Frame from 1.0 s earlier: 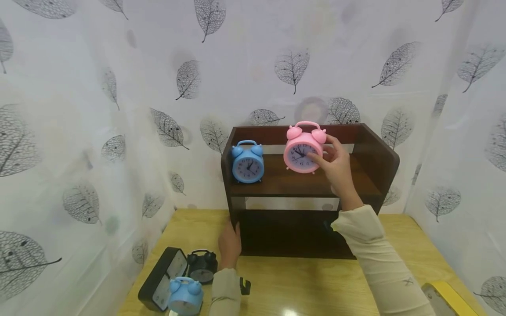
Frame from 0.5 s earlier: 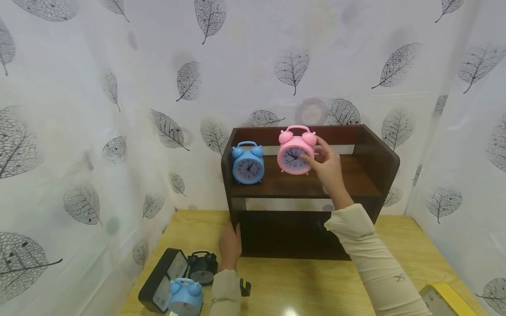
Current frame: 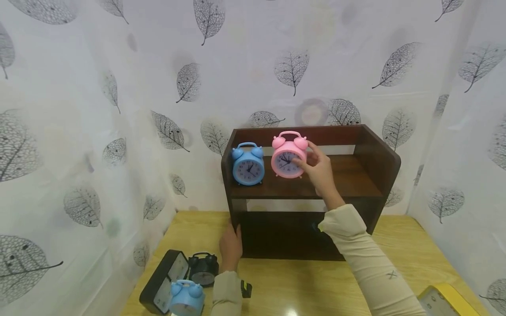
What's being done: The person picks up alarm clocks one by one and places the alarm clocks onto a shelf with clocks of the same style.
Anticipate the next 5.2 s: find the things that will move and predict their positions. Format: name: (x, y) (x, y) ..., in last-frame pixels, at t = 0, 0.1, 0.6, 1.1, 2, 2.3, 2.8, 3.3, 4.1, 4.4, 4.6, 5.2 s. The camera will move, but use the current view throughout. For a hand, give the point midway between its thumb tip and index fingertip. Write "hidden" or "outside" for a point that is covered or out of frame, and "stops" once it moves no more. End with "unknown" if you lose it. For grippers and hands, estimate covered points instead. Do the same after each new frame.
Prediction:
pink twin-bell alarm clock: (289, 157) (289, 158) (284, 160) (283, 161) (282, 163) stops
right hand: (298, 149) (297, 149) (292, 151) (291, 152) (290, 154) (289, 154) (288, 156) (287, 157) (287, 158) (289, 157) (291, 156) (321, 171)

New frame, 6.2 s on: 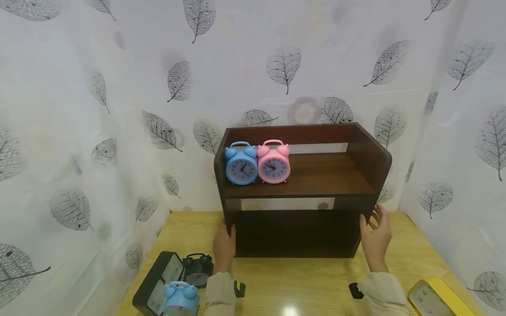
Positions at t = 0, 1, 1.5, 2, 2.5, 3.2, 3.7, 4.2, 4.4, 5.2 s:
left hand: (230, 222) (225, 235) (220, 252) (209, 271) (201, 280) (196, 280) (190, 276) (188, 282) (190, 285) (183, 284)

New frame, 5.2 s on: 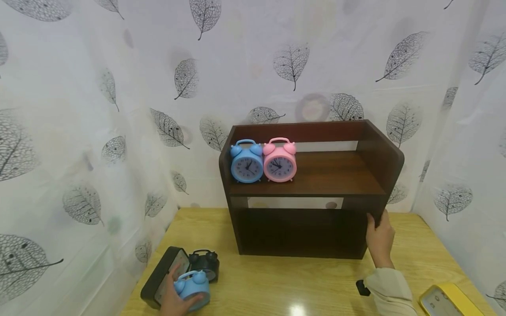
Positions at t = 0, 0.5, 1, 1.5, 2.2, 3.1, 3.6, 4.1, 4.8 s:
light blue twin-bell alarm clock: (193, 291) (195, 289) (195, 289) (195, 289) (199, 289) (203, 289) (216, 276) (236, 259) (261, 235)
left hand: (189, 279) (190, 280) (191, 285) (191, 287) (197, 296) (200, 291) (212, 278) (234, 261) (258, 234)

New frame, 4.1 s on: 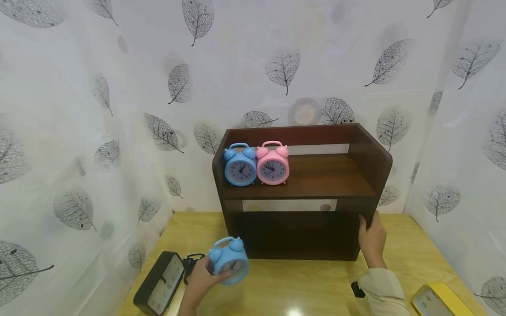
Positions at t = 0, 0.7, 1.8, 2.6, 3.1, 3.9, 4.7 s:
light blue twin-bell alarm clock: (229, 262) (254, 236) (280, 212) (292, 208) (301, 199) (312, 184) (318, 179)
left hand: (228, 264) (252, 237) (277, 213) (288, 205) (296, 195) (306, 179) (314, 174)

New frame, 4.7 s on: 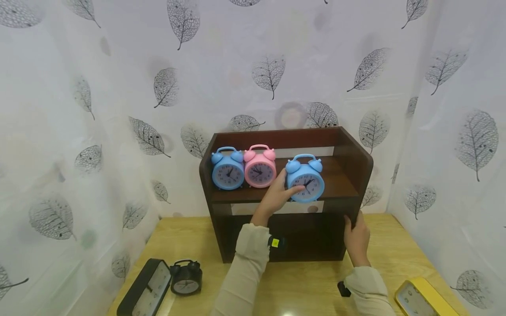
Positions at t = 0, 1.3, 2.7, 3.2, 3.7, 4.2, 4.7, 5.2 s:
light blue twin-bell alarm clock: (304, 181) (305, 175) (316, 169) (324, 166) (329, 164) (332, 163) stops
left hand: (300, 176) (300, 171) (307, 167) (315, 165) (321, 161) stops

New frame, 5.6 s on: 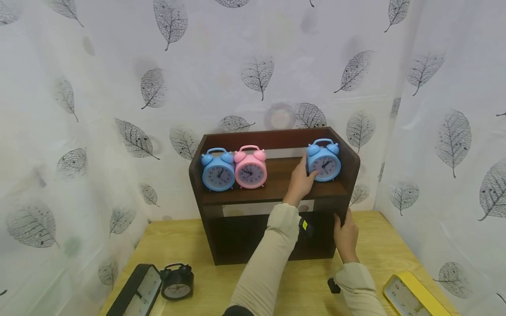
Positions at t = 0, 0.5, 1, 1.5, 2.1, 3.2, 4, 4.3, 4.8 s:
left hand: (312, 160) (311, 161) (310, 163) (301, 184) (264, 213) (193, 252) (182, 268) stops

